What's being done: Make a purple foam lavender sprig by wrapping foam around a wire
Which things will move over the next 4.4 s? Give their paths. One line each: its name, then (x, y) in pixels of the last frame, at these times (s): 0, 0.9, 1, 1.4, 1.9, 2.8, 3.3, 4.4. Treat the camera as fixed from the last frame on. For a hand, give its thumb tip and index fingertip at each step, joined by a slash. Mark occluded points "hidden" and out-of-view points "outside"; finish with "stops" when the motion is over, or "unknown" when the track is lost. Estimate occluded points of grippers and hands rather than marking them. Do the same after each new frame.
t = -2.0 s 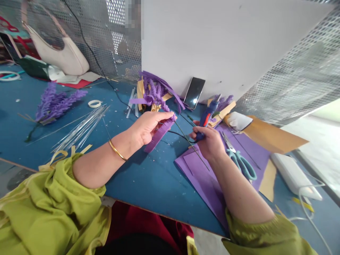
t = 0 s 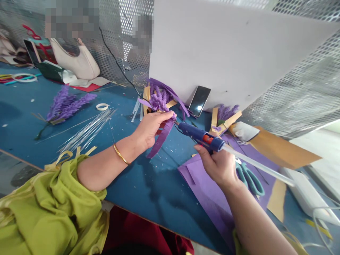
blue hot glue gun: (202, 137) (197, 141) (197, 142) (197, 142) (195, 145) (239, 122) (196, 139) (182, 153)
purple foam lavender sprig on wire: (171, 117) (170, 116) (170, 116) (171, 116) (170, 116) (164, 114) (184, 136) (182, 139)
left hand: (175, 112)/(176, 116) (174, 111)/(173, 115) (174, 111)/(173, 114) (175, 110)/(174, 114) (173, 110)/(172, 114) (168, 107)/(167, 112) (190, 131)/(191, 137) (185, 138)/(190, 131)
right hand: (195, 144)/(199, 141) (191, 148)/(197, 145) (191, 149)/(197, 146) (191, 150)/(197, 146) (189, 152)/(196, 148) (237, 128)/(222, 131) (189, 140)/(191, 144) (184, 140)/(186, 142)

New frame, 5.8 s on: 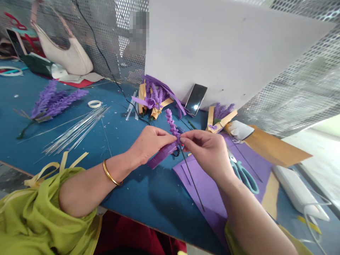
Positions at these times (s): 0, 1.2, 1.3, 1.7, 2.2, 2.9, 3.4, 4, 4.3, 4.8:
purple foam lavender sprig on wire: (177, 137) (178, 142) (178, 142) (177, 141) (178, 140) (184, 142) (185, 145) (180, 141) stops
left hand: (179, 138)/(177, 148) (180, 145)/(179, 150) (182, 147)/(179, 151) (181, 144)/(178, 149) (181, 143)/(179, 148) (182, 144)/(180, 152) (182, 146)/(180, 156) (180, 150)/(179, 153) (181, 147)/(182, 149) (182, 147)/(182, 150)
right hand: (182, 139)/(180, 141) (183, 144)/(182, 148) (184, 145)/(183, 148) (185, 142)/(181, 146) (184, 133)/(182, 135) (183, 138)/(186, 139) (180, 140)/(188, 145) (173, 138)/(186, 144) (174, 135)/(182, 141) (183, 137)/(180, 135)

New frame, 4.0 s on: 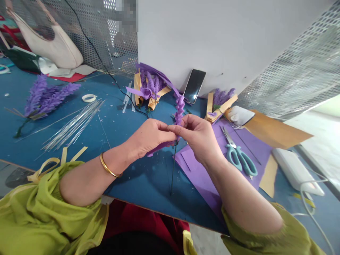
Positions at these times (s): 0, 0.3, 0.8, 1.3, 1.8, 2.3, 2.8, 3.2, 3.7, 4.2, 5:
purple foam lavender sprig on wire: (177, 128) (177, 128) (179, 129) (181, 130) (180, 131) (178, 124) (178, 131) (179, 130) (165, 112) (165, 114) (142, 98)
left hand: (178, 138)/(177, 141) (178, 135)/(179, 137) (180, 134)/(179, 137) (177, 133)/(178, 143) (180, 135)/(181, 143) (177, 141)/(177, 147) (180, 136)/(182, 141) (183, 134)/(184, 136) (174, 114)/(173, 113) (173, 115)/(169, 114) (150, 94)/(145, 97)
right hand: (170, 125)/(183, 131) (170, 122)/(180, 128) (180, 124)/(177, 123) (181, 122)/(182, 123) (174, 125)/(182, 125) (172, 127)/(183, 129) (177, 123)/(175, 123) (179, 123)/(178, 122) (171, 126)/(172, 127) (174, 123)/(175, 128) (176, 129)/(183, 138)

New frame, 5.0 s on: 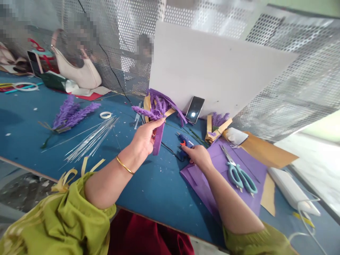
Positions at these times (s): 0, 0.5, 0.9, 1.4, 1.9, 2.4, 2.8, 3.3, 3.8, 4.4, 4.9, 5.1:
blue hot glue gun: (185, 142) (198, 137) (229, 132) (190, 146) (187, 147) (188, 147) (188, 148) (186, 149) (186, 150) (185, 151) (183, 153) (182, 154)
purple foam lavender sprig on wire: (159, 120) (157, 121) (160, 124) (160, 121) (164, 123) (165, 123) (166, 123) (165, 123) (165, 122) (163, 122) stops
left hand: (166, 118)/(161, 120) (162, 120)/(160, 122) (165, 123)/(163, 124) (166, 121)/(164, 124) (171, 123)/(168, 126) (173, 123)/(169, 126) (172, 123)/(169, 125) (172, 122)/(169, 125) (171, 122)/(168, 124) (169, 120)/(168, 123) (168, 121)/(167, 122) (166, 119)/(165, 121)
right hand: (182, 146)/(188, 155) (195, 140)/(196, 141) (216, 135)/(215, 134) (184, 154)/(186, 146) (182, 154)/(186, 147) (183, 154)/(187, 147) (183, 154)/(186, 147) (183, 155)/(185, 149) (182, 157)/(184, 150) (181, 159)/(184, 152) stops

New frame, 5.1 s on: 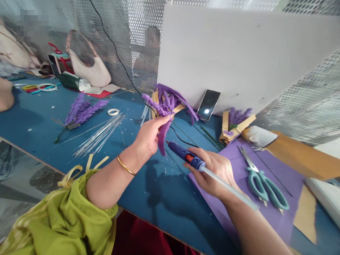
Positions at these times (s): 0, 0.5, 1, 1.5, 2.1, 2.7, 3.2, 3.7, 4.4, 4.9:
blue hot glue gun: (187, 156) (221, 136) (194, 142) stops
purple foam lavender sprig on wire: (167, 116) (166, 117) (192, 140) (202, 151) (203, 156) (200, 148) (198, 148) (199, 153) (200, 150) (198, 147)
left hand: (171, 115)/(170, 118) (173, 117)/(171, 120) (199, 143)/(199, 141) (208, 159)/(205, 159) (203, 162)/(203, 167) (204, 165)/(202, 168) (199, 164)/(198, 167) (204, 161)/(203, 161) (201, 159)/(199, 167) (202, 163)/(201, 166)
right hand: (187, 162)/(189, 154) (217, 135)/(212, 140) (207, 139)/(203, 141) (202, 149)/(200, 150) (200, 152)/(195, 149) (192, 150)/(201, 154) (189, 151)/(197, 152) (203, 150)/(198, 147) (200, 149)/(199, 148) (193, 149)/(199, 149)

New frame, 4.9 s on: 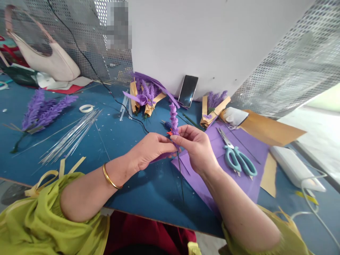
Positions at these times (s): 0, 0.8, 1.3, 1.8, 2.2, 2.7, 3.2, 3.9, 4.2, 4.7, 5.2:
blue hot glue gun: (168, 127) (168, 127) (168, 127) (168, 127) (168, 127) (168, 127) (168, 127) (179, 128) (192, 117) (166, 133) (161, 133)
purple foam lavender sprig on wire: (175, 134) (177, 139) (180, 140) (178, 137) (176, 136) (175, 139) (153, 117) (151, 117) (147, 115) (143, 110) (144, 110)
left hand: (180, 149)/(180, 152) (179, 148)/(179, 151) (177, 147)/(177, 155) (181, 153)/(181, 156) (180, 153)/(179, 158) (183, 148)/(183, 150) (161, 115)/(160, 118) (158, 114)/(158, 117) (156, 112)/(154, 115) (151, 107)/(150, 112) (153, 108)/(152, 112)
right hand: (170, 136)/(176, 136) (177, 134)/(170, 133) (178, 136)/(178, 136) (170, 140)/(179, 139) (168, 139)/(179, 139) (173, 136)/(176, 137) (176, 133)/(183, 146) (181, 128)/(184, 134) (190, 119)/(189, 123) (171, 142)/(174, 136) (169, 140)/(173, 138)

